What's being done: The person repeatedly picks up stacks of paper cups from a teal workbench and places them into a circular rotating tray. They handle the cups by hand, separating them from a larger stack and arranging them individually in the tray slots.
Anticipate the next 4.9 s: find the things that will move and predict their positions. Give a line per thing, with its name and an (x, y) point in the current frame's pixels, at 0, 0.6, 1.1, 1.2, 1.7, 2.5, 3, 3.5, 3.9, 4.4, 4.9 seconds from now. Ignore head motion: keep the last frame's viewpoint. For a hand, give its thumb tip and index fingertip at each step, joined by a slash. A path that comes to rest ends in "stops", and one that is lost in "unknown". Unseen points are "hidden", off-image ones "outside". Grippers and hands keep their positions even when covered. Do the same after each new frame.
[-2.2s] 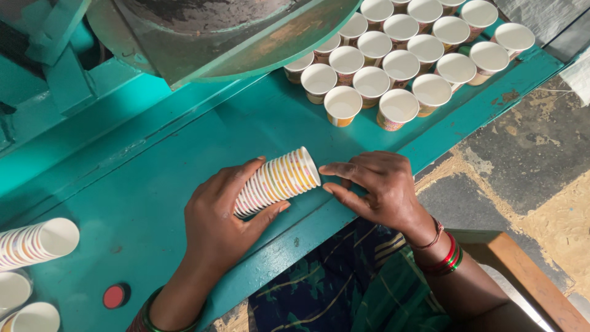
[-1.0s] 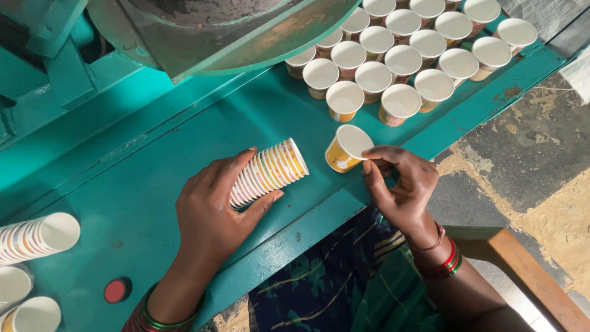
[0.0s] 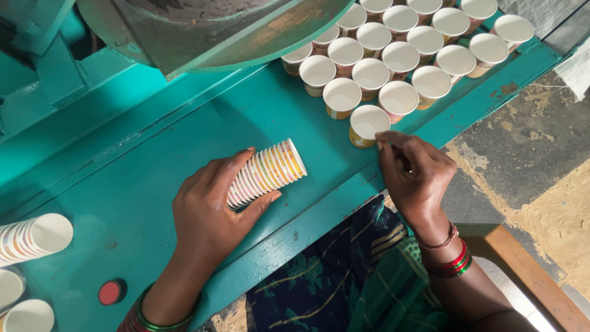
stack of paper cups: (265, 173) (265, 173) (265, 173) (265, 173) (266, 173) (267, 174) (270, 174) (270, 177) (269, 177) (262, 173) (229, 154)
yellow paper cup: hidden hidden hidden hidden hidden hidden hidden hidden (306, 166) (327, 153) (306, 151)
left hand: (278, 197)/(252, 152) (278, 196)/(250, 152) (277, 196)/(250, 153) (277, 196)/(251, 153) (277, 196)/(251, 152) (279, 197)/(252, 152) (281, 198)/(256, 153) (283, 203)/(257, 155) (283, 203)/(259, 156) (277, 195)/(251, 151) (249, 173)/(217, 136)
right hand: (383, 141)/(385, 135) (370, 160)/(370, 153) (367, 157)/(365, 144) (367, 156)/(365, 143) (369, 155)/(365, 144) (369, 155)/(365, 150) (318, 188)/(316, 169) (315, 192)/(315, 178) (325, 186)/(325, 176) (344, 172)/(349, 165) (323, 167)/(327, 159)

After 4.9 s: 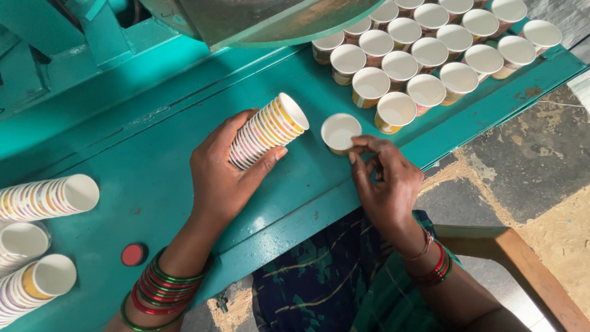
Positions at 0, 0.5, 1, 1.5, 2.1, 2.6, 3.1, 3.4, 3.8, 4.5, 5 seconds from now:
stack of paper cups: (267, 131) (255, 123) (244, 116) (246, 117) (249, 119) (252, 119) (252, 120) (251, 122) (249, 122) (247, 122) (242, 118)
yellow paper cup: (341, 135) (329, 115) (307, 84) (299, 65) (296, 57) stops
yellow paper cup: hidden hidden hidden hidden hidden hidden hidden hidden hidden (290, 83) (298, 98)
left hand: (285, 151)/(257, 112) (272, 140)/(238, 106) (263, 133)/(229, 99) (264, 134)/(229, 100) (266, 135)/(232, 101) (268, 136)/(234, 102) (269, 137)/(235, 103) (270, 138)/(235, 103) (269, 138)/(235, 104) (265, 136)/(233, 103) (262, 132)/(229, 101)
right hand: (353, 154)/(358, 146) (332, 166)/(336, 135) (310, 145)/(313, 101) (301, 126)/(305, 80) (299, 113)/(307, 71) (298, 109)/(301, 71) (297, 111)/(295, 89) (294, 118)/(287, 104) (292, 118)/(285, 113) (316, 88)/(309, 81) (308, 103)/(305, 95)

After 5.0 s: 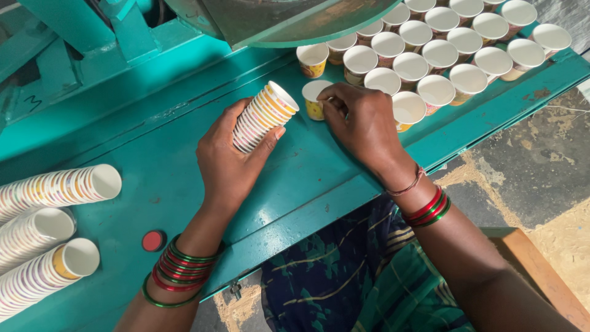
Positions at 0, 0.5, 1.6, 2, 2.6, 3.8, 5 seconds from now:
yellow paper cup: (317, 100) (330, 86) (333, 80) stops
right hand: (326, 104)/(324, 96) (326, 106)/(327, 104) (321, 124)/(327, 99) (321, 124)/(328, 99) (322, 122)/(324, 101) (323, 112)/(321, 102) (345, 112)/(345, 103)

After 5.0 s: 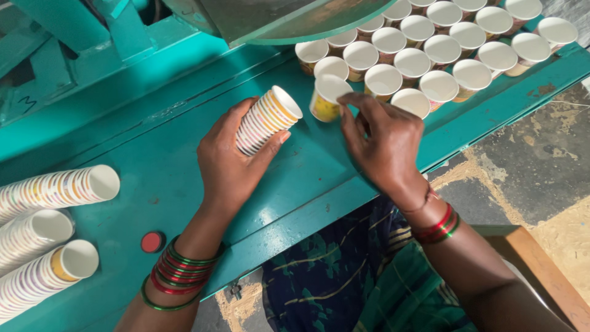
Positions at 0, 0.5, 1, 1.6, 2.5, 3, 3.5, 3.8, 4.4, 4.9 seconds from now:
stack of paper cups: (267, 121) (270, 123) (269, 124) (269, 123) (268, 124) (269, 125) (270, 124) (269, 125) (278, 130) (290, 143)
yellow paper cup: (330, 98) (350, 107) (350, 105) (352, 102) stops
left hand: (286, 135)/(255, 101) (289, 137)/(259, 102) (288, 138)/(258, 103) (288, 138)/(258, 103) (287, 139)/(257, 102) (287, 138)/(257, 103) (288, 138)/(258, 103) (288, 138)/(258, 103) (297, 148)/(273, 108) (309, 165)/(289, 118)
right hand: (344, 110)/(344, 100) (357, 123)/(357, 114) (337, 138)/(336, 129) (339, 136)/(341, 122) (339, 135)/(340, 120) (338, 135)/(339, 120) (337, 136)/(338, 121) (335, 136)/(337, 121) (336, 143)/(335, 124) (331, 155)/(333, 142)

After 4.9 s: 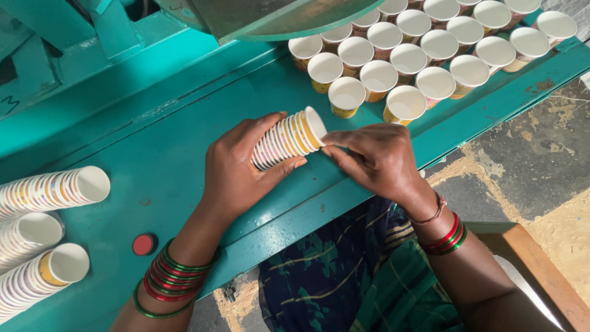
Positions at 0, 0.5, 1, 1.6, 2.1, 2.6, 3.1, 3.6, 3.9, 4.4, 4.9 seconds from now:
yellow paper cup: (313, 128) (361, 105) (375, 138) (374, 123) (374, 122) (373, 122) (372, 122) (369, 118) stops
left hand: (304, 162)/(283, 115) (299, 152)/(278, 108) (299, 150)/(278, 108) (299, 150)/(276, 107) (298, 151)/(275, 108) (297, 152)/(275, 108) (298, 152)/(275, 109) (301, 152)/(278, 108) (300, 153)/(277, 108) (302, 156)/(278, 109) (301, 161)/(281, 112)
right hand: (326, 151)/(328, 138) (379, 126)/(381, 118) (379, 153)/(379, 146) (380, 141)/(380, 129) (380, 141)/(380, 126) (383, 144)/(380, 132) (381, 142)/(379, 131) (385, 142)/(383, 135) (386, 148)/(381, 143) (321, 160)/(320, 135) (317, 157)/(318, 145)

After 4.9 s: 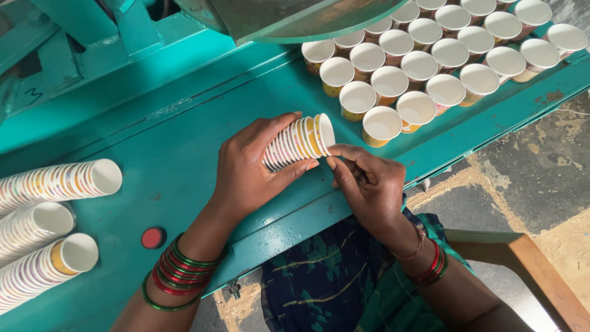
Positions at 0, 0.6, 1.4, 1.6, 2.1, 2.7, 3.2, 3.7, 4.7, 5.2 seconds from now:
stack of paper cups: (291, 143) (291, 141) (255, 112) stops
yellow paper cup: (322, 135) (348, 132) (314, 134) (312, 130) (308, 99) (302, 91) (297, 81) (296, 80) (287, 69) (284, 65)
left hand: (315, 164)/(298, 115) (312, 164)/(296, 115) (277, 121)/(251, 89) (278, 120)/(250, 90) (274, 118)/(245, 87) (272, 118)/(245, 88) (273, 118)/(243, 86) stops
right hand: (330, 161)/(331, 149) (368, 155)/(371, 145) (323, 156)/(327, 139) (313, 167)/(309, 147) (294, 170)/(292, 138) (294, 160)/(300, 117) (288, 158)/(296, 113) (289, 156)/(295, 110) (279, 145)/(284, 108) (277, 142)/(289, 112)

